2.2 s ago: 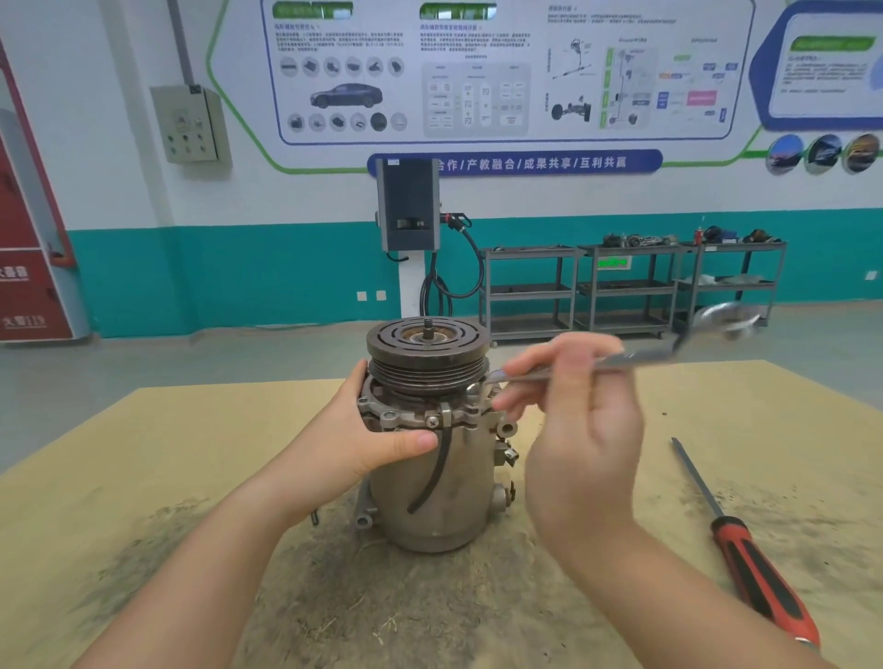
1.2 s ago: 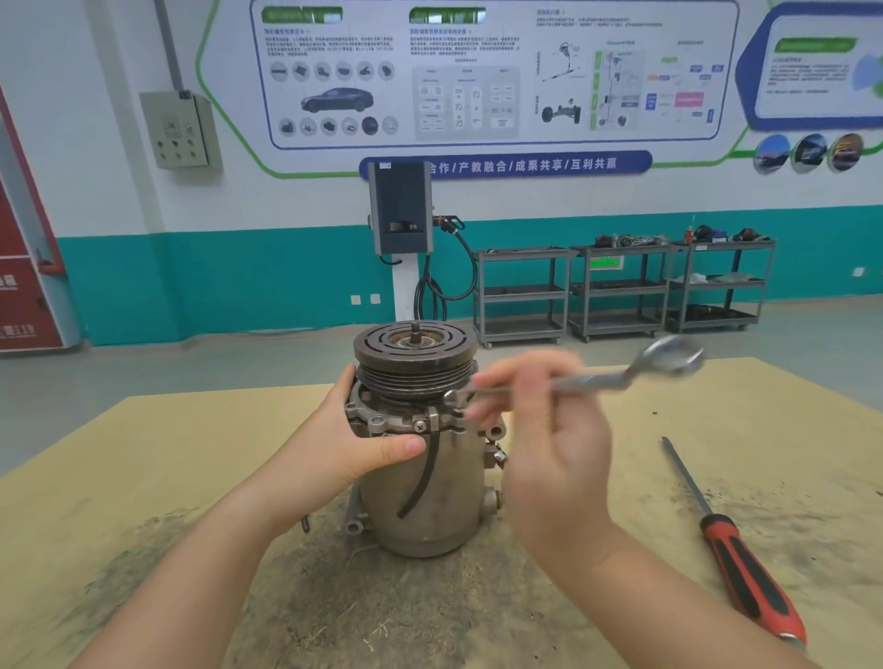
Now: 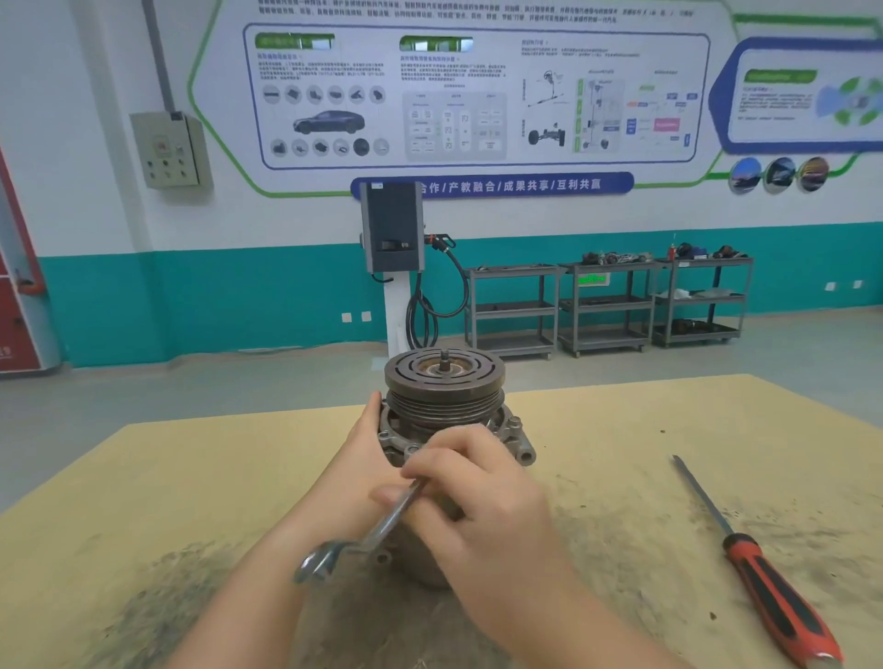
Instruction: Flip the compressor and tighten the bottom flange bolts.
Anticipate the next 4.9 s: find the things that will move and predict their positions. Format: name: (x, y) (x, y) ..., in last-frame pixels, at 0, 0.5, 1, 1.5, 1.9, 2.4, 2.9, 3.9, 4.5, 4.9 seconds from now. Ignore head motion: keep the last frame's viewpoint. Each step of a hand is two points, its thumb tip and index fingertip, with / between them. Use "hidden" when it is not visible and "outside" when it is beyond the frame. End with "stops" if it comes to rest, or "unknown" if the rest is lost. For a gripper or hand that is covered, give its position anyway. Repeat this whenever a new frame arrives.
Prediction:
metal compressor with pulley: (444, 421) (447, 474) (447, 471) (443, 486) (449, 473) stops
silver offset ring wrench: (390, 519) (577, 395) (550, 390) (537, 476) (593, 383) (621, 464) (584, 391) (631, 394) (616, 400) (589, 440)
left hand: (444, 476)/(418, 395) (468, 474)/(414, 378) (470, 471)/(424, 381) (473, 476)/(429, 389) (471, 474)/(424, 383) (471, 472)/(419, 380) (470, 473)/(427, 384) (471, 476)/(426, 385) (473, 472)/(427, 386) (466, 478)/(433, 391)
right hand: (390, 479)/(401, 471) (566, 386)/(577, 384) (541, 373)/(551, 376) (482, 431)/(458, 446) (580, 365)/(578, 381) (590, 416)/(552, 423) (569, 372)/(564, 373) (611, 371)/(593, 373) (610, 375)/(586, 387) (523, 413)/(498, 395)

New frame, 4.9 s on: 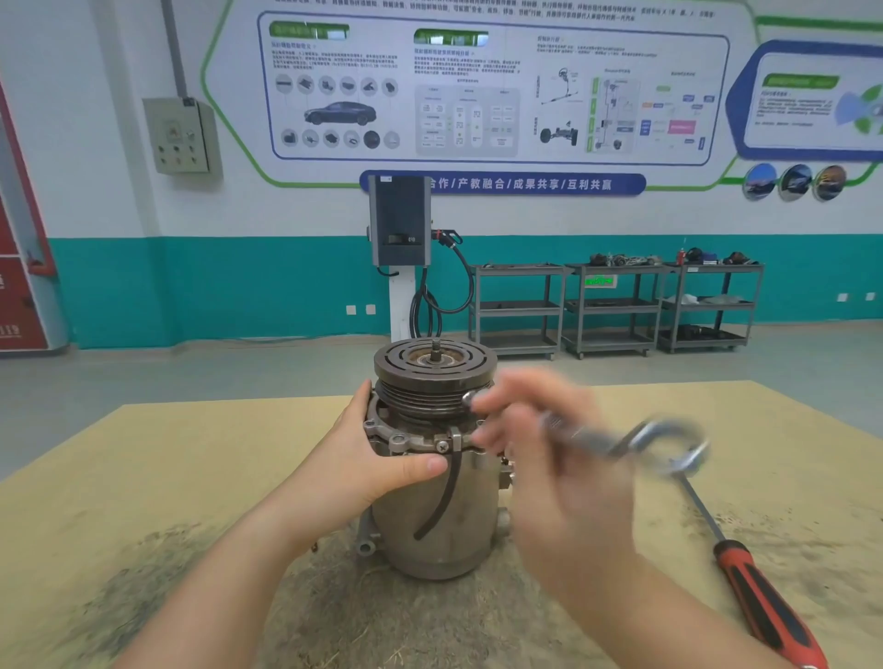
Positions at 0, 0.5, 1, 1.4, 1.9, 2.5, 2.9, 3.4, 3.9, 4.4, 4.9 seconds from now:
metal compressor with pulley: (435, 462) (436, 463) (435, 464) (436, 462) (433, 462) (434, 465) (445, 487) (460, 528) stops
silver offset ring wrench: (573, 433) (568, 400) (577, 466) (584, 385) (603, 413) (621, 467) (688, 467) (668, 471) (599, 668) (671, 451) outside
left hand: (451, 469)/(423, 381) (453, 468)/(422, 380) (454, 471)/(423, 383) (450, 465)/(419, 377) (453, 464)/(417, 376) (436, 464)/(401, 377) (439, 488)/(409, 396) (444, 525)/(403, 432) (445, 538)/(381, 414) (439, 525)/(372, 415) (445, 536)/(380, 416)
right hand: (506, 403)/(482, 384) (567, 386)/(557, 378) (505, 420)/(476, 412) (580, 368)/(563, 365) (573, 386)/(582, 375) (569, 395)/(519, 447) (640, 418)/(646, 400) (628, 431)/(631, 422) (554, 500)/(526, 569) (646, 389)/(651, 446) (693, 469)/(598, 551)

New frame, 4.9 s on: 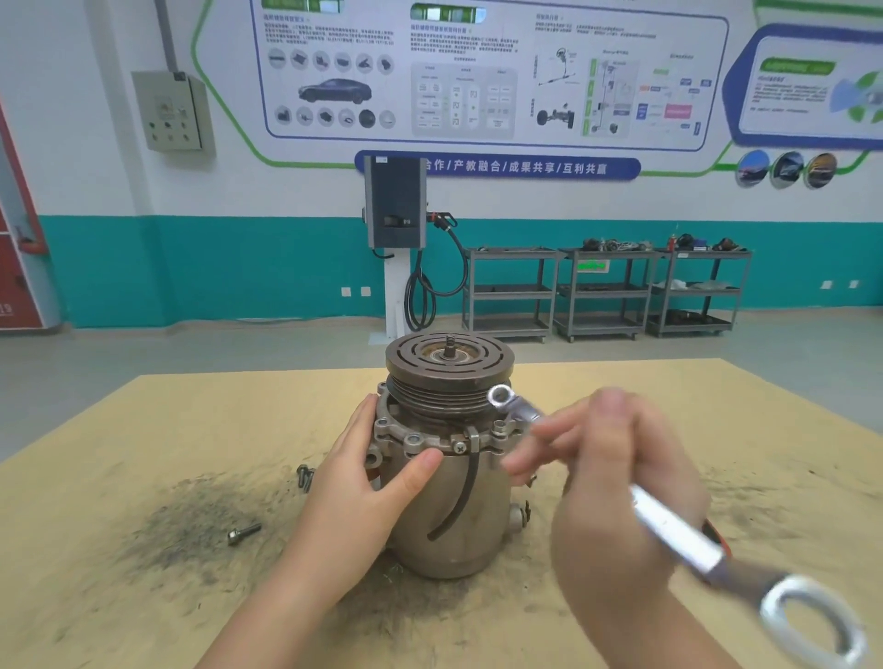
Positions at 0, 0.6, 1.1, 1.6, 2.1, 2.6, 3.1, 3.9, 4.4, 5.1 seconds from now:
silver offset ring wrench: (648, 510) (618, 408) (657, 424) (639, 437) (658, 427) (614, 411) (654, 421) (643, 483) (643, 414) (585, 523)
right hand: (608, 391)/(543, 447) (607, 357)/(596, 403) (643, 360)/(601, 417) (620, 374)/(586, 427) (639, 356)/(602, 415) (595, 359)/(594, 404) (649, 355)/(595, 411) (628, 397)/(569, 443) (642, 353)/(616, 411) (577, 414)/(506, 476)

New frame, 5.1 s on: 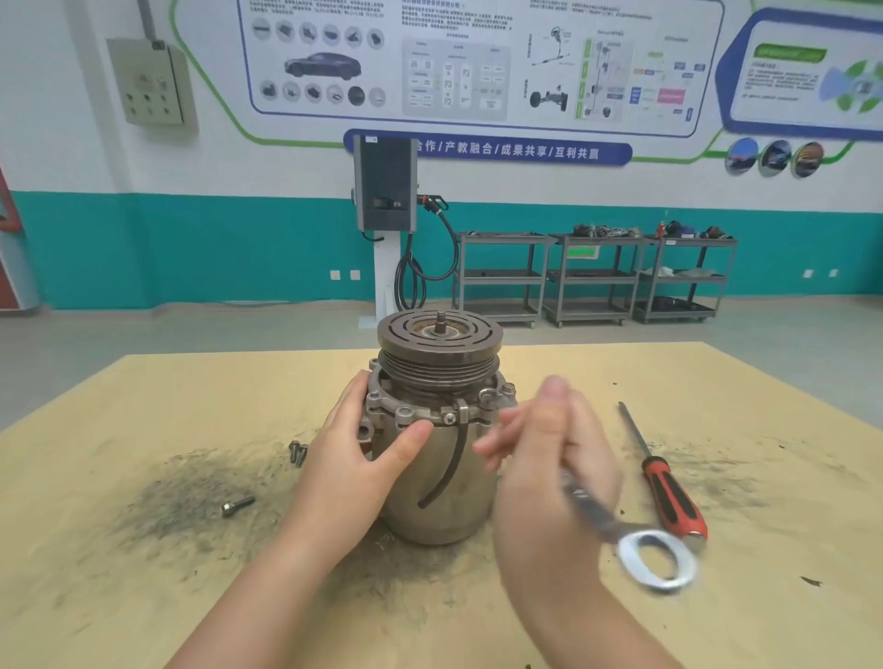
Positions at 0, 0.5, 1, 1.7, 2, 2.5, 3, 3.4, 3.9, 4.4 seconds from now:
silver offset ring wrench: (566, 483) (609, 374) (562, 500) (609, 404) (535, 488) (597, 370) (626, 432) (636, 400) (597, 391) (639, 425)
left hand: (431, 423)/(378, 358) (423, 427)/(372, 354) (430, 422)/(373, 351) (427, 424)/(372, 347) (433, 417)/(375, 351) (426, 424)/(373, 350) (426, 425)/(374, 349) (428, 424)/(378, 355) (433, 444)/(371, 344) (422, 437)/(378, 353)
right hand: (561, 382)/(493, 442) (589, 328)/(590, 378) (547, 388)/(485, 448) (587, 352)/(597, 405) (507, 387)/(480, 459) (572, 332)/(590, 377) (596, 366)/(572, 421) (607, 339)/(588, 348) (555, 377)/(559, 363) (639, 324)/(561, 344)

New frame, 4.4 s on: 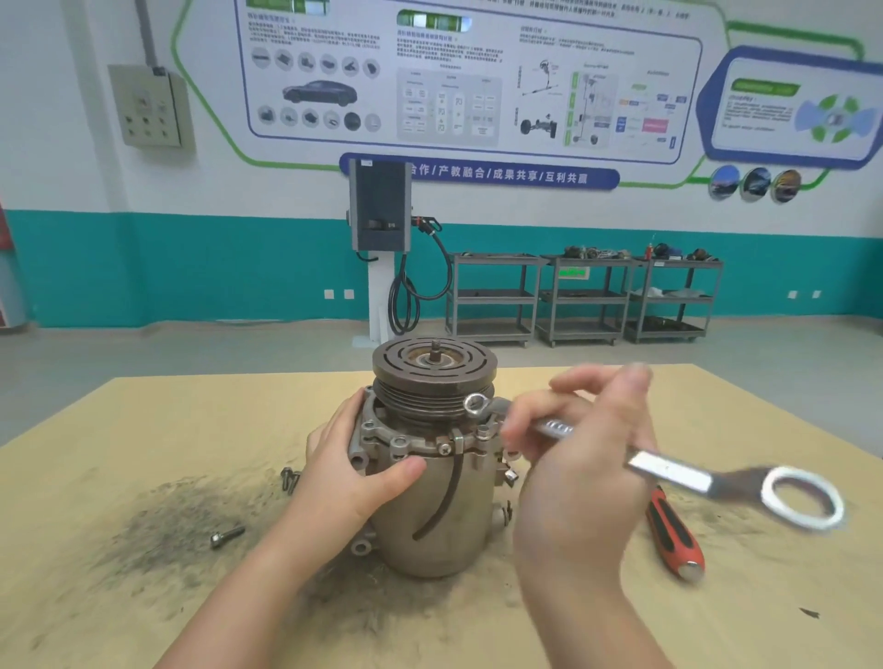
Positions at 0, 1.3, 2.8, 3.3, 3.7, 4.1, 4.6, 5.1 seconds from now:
silver offset ring wrench: (635, 459) (559, 512) (553, 448) (545, 461) stops
steel flange bolt: (226, 535) (226, 535) (225, 537) (262, 503) (302, 465) (360, 412) (414, 421) (421, 432)
left hand: (418, 466)/(373, 379) (419, 469)/(382, 381) (223, 527)/(212, 531) (234, 512)/(229, 523) (202, 526)/(206, 542) (372, 420)/(356, 397) (419, 424)/(418, 410) (424, 436)/(429, 421)
right hand: (632, 359)/(557, 377) (518, 390)/(493, 381) (527, 404)/(514, 414) (517, 416)/(501, 432) (516, 412)/(500, 428) (513, 412)/(498, 428) (516, 411)/(498, 428) (523, 409)/(500, 424)

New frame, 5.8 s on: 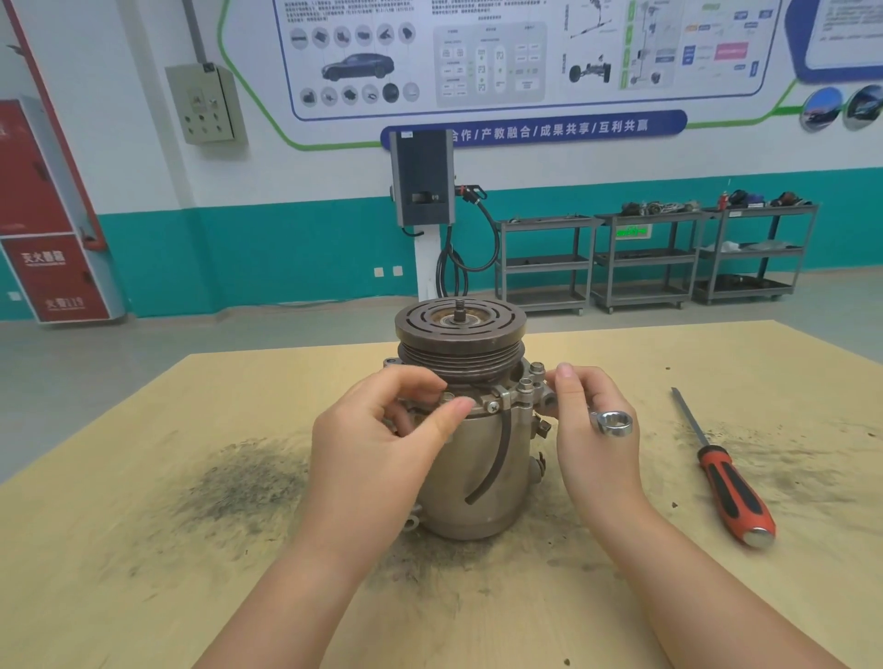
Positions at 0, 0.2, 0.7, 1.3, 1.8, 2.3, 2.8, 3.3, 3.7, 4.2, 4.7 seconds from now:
silver offset ring wrench: (593, 417) (591, 415) (592, 420) (614, 407) (612, 412) (575, 416) (570, 412) (570, 406) (586, 395) (599, 392) (600, 392)
steel flange bolt: hidden hidden (340, 444) (365, 368) (406, 374) (408, 378) (413, 391) (465, 400) stops
steel flange bolt: (343, 444) (343, 444) (343, 444) (343, 444) (343, 444) (343, 444) (343, 444) (343, 444) (347, 438) (403, 356) (408, 370)
left hand: (462, 402)/(454, 390) (448, 389)/(453, 386) (335, 421)/(337, 412) (359, 359)/(360, 349) (400, 375)/(408, 365) (396, 377)/(402, 371) (385, 393)/(402, 382) (339, 433)/(337, 426) (342, 430)/(357, 429) (405, 364)/(407, 354) (387, 375)/(398, 374)
right hand: (562, 368)/(541, 383) (560, 368)/(539, 384) (559, 368)/(539, 384) (584, 359)/(558, 372) (580, 363)/(553, 375) (519, 381)/(516, 368) (521, 380)/(512, 368) (521, 379)/(511, 371) (517, 369)/(518, 366) (549, 359)/(529, 357) (550, 358)/(529, 355)

